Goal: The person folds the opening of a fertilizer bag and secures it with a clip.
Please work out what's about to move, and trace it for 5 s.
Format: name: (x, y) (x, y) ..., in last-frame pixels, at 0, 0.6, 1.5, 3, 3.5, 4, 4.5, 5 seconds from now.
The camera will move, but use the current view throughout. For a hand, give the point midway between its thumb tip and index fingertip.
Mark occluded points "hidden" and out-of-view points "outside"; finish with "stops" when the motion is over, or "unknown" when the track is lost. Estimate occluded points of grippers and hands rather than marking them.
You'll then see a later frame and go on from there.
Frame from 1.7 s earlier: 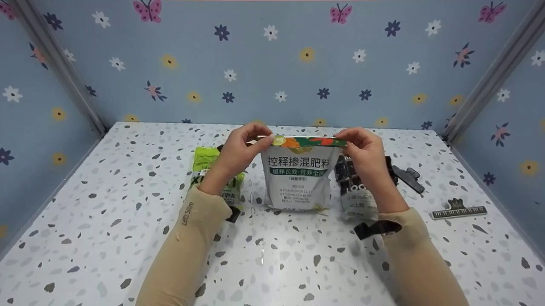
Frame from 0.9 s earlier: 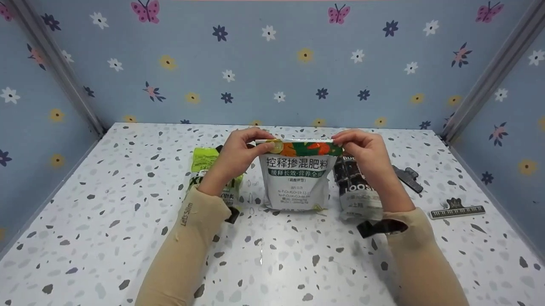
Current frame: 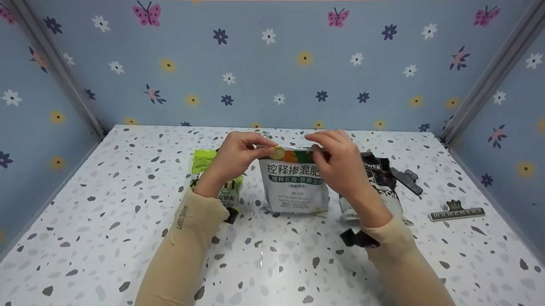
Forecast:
left hand: (270, 146) (283, 148) (281, 150) (267, 144) stops
right hand: (304, 138) (289, 147) (306, 149) (325, 146) (345, 138) (408, 169) (451, 201) (443, 199)

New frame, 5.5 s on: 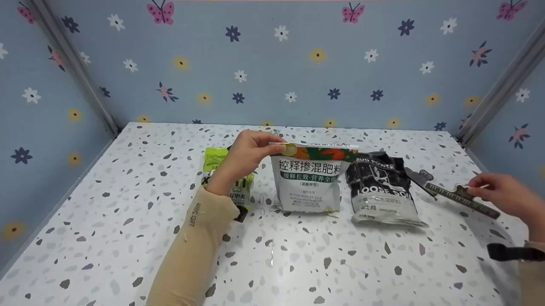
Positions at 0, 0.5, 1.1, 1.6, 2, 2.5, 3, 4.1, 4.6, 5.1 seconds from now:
piano-key clip with crown handle: (462, 199) (432, 176) (390, 147) (333, 141) (313, 142) (310, 147) (310, 148) (312, 144) (311, 138) (310, 135)
left hand: (280, 143) (278, 142) (276, 143) (274, 141) (270, 134) (266, 129) (267, 131) (271, 139) stops
right hand: (459, 185) (435, 161) (392, 133) (334, 126) (311, 126) (303, 131) (304, 133) (338, 143) (329, 159) (328, 158)

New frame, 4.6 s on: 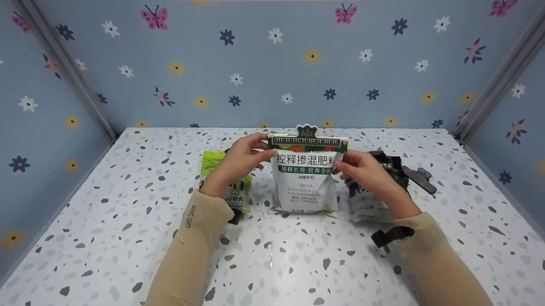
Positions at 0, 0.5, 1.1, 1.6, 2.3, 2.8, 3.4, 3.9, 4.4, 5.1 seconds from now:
piano-key clip with crown handle: (306, 139) (305, 137) (302, 140) (300, 150) (300, 158) stops
black loose soil bag: (371, 196) (371, 196) (371, 196) (371, 196) (371, 196) (371, 196) (371, 196) (371, 196) (378, 187) (381, 186)
left hand: (269, 141) (270, 142) (274, 151) (276, 166) (272, 170) (271, 165) (301, 161) (354, 158) (356, 156) (351, 153)
right hand: (326, 159) (325, 158) (326, 160) (324, 166) (319, 172) (321, 173) (357, 155) (401, 157) (402, 161) (399, 167)

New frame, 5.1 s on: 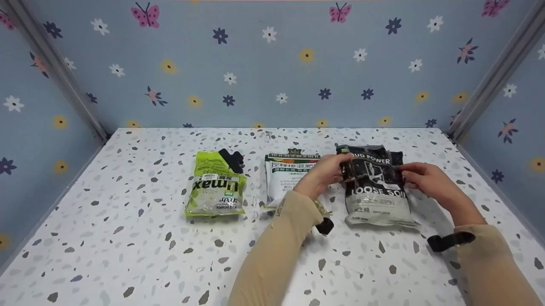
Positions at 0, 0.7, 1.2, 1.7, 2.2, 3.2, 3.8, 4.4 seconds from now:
black loose soil bag: (376, 187) (382, 183) (386, 179) (385, 169) (385, 173) (387, 175) (395, 184) (393, 184)
left hand: (346, 153) (346, 145) (352, 140) (356, 136) (363, 143) (371, 147) (398, 143) (398, 148)
right hand: (393, 167) (405, 161) (416, 162) (420, 157) (420, 164) (407, 142) (400, 150) (401, 155)

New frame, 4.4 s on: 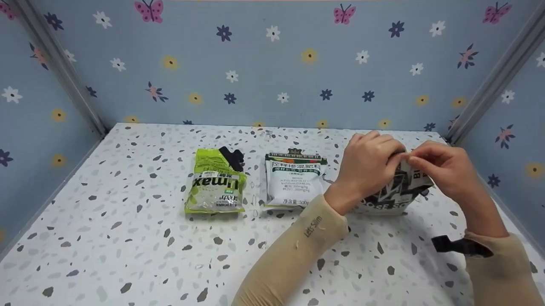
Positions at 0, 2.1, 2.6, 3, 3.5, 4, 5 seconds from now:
black plastic clip: (425, 191) hidden hidden hidden (428, 198) (433, 192) (441, 158)

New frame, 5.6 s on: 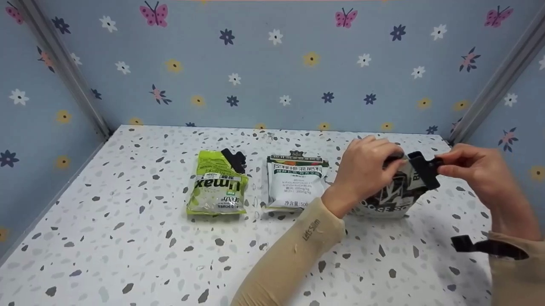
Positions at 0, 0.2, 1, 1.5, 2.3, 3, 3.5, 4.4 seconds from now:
black loose soil bag: (395, 187) (395, 187) (394, 185) (388, 183) (378, 172) (377, 176) (376, 182) (375, 186)
black plastic clip: (425, 169) (422, 171) (416, 169) (415, 167) (399, 147) (390, 147) (384, 156) (377, 166)
left hand: (397, 154) (398, 154) (398, 144) (383, 142) (354, 162) (353, 167) (352, 171) (356, 181)
right hand: (428, 162) (425, 162) (418, 162) (416, 159) (402, 159) (397, 159) (392, 170) (388, 176)

